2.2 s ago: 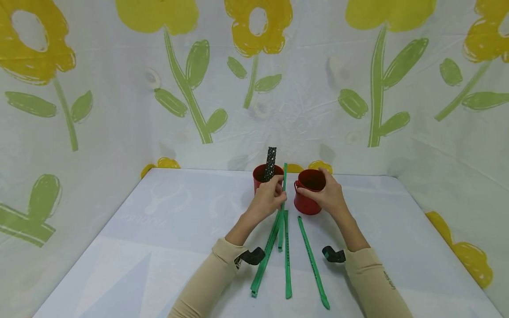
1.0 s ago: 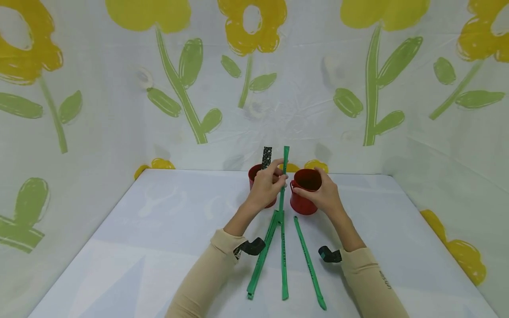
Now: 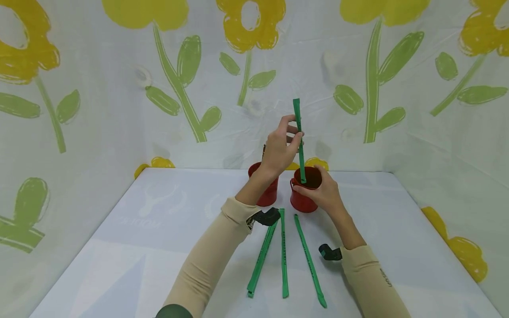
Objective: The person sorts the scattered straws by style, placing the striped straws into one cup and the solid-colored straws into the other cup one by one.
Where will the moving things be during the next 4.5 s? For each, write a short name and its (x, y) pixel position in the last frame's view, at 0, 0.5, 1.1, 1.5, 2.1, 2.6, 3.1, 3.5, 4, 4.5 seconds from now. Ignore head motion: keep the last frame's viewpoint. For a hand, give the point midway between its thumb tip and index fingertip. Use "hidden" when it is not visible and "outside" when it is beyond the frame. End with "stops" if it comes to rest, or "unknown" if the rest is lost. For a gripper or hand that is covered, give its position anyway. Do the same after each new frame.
green wrapped straw: (300, 141) (306, 153) (309, 161) (310, 173) (299, 171) stops
left hand: (300, 126) (306, 138) (308, 146) (309, 145) (302, 150) (295, 170) (287, 183) (278, 201) (274, 213) (273, 222)

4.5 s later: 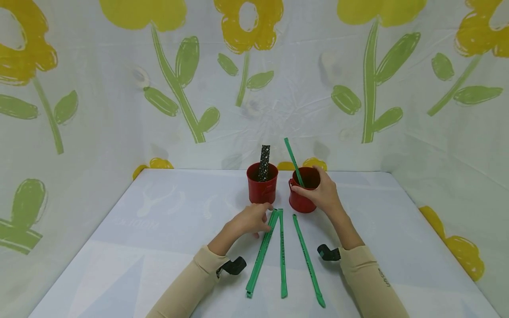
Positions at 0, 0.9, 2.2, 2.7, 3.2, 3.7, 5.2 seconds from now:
green wrapped straw: (263, 248) (258, 246) (257, 245) (257, 238) (259, 229) (262, 222) (264, 197)
left hand: (272, 222) (270, 225) (270, 223) (270, 219) (272, 212) (272, 204) (268, 183)

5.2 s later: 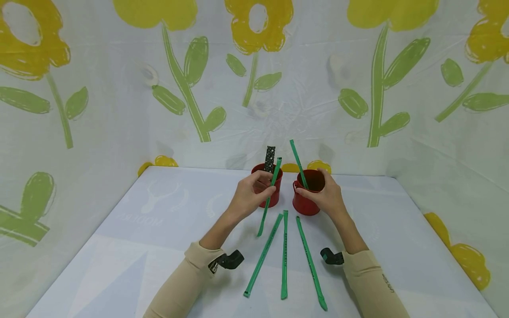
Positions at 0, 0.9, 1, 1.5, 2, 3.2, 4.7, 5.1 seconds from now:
green wrapped straw: (269, 198) (281, 191) (284, 190) (291, 170) (299, 150) (309, 167) (309, 171) (309, 171)
left hand: (273, 184) (279, 171) (282, 169) (288, 150) (293, 131) (307, 151) (299, 161) (290, 172)

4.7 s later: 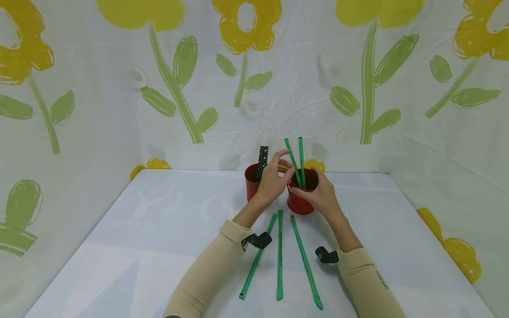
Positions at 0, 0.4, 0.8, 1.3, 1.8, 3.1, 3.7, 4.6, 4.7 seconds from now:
left hand: (291, 160) (282, 171) (278, 175) (274, 186) (271, 211) (271, 234) (269, 240) (267, 246) (267, 246)

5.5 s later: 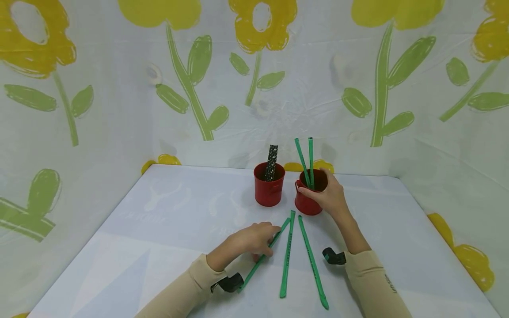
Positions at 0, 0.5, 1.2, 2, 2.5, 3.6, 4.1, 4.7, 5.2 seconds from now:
green wrapped straw: (264, 254) (266, 253) (266, 251) (266, 235) (268, 230) (270, 223) (271, 218) (272, 215) (273, 211)
left hand: (276, 246) (277, 245) (277, 243) (275, 224) (275, 223) (274, 213) (274, 208) (275, 205) (276, 200)

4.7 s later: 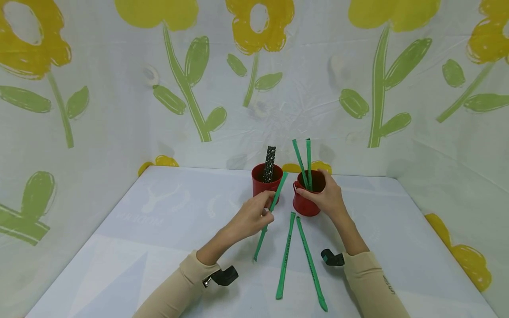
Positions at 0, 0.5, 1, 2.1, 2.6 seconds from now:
green wrapped straw: (270, 216) (271, 213) (280, 202) (305, 174) (311, 154)
left hand: (273, 207) (274, 201) (282, 191) (304, 173) (309, 155)

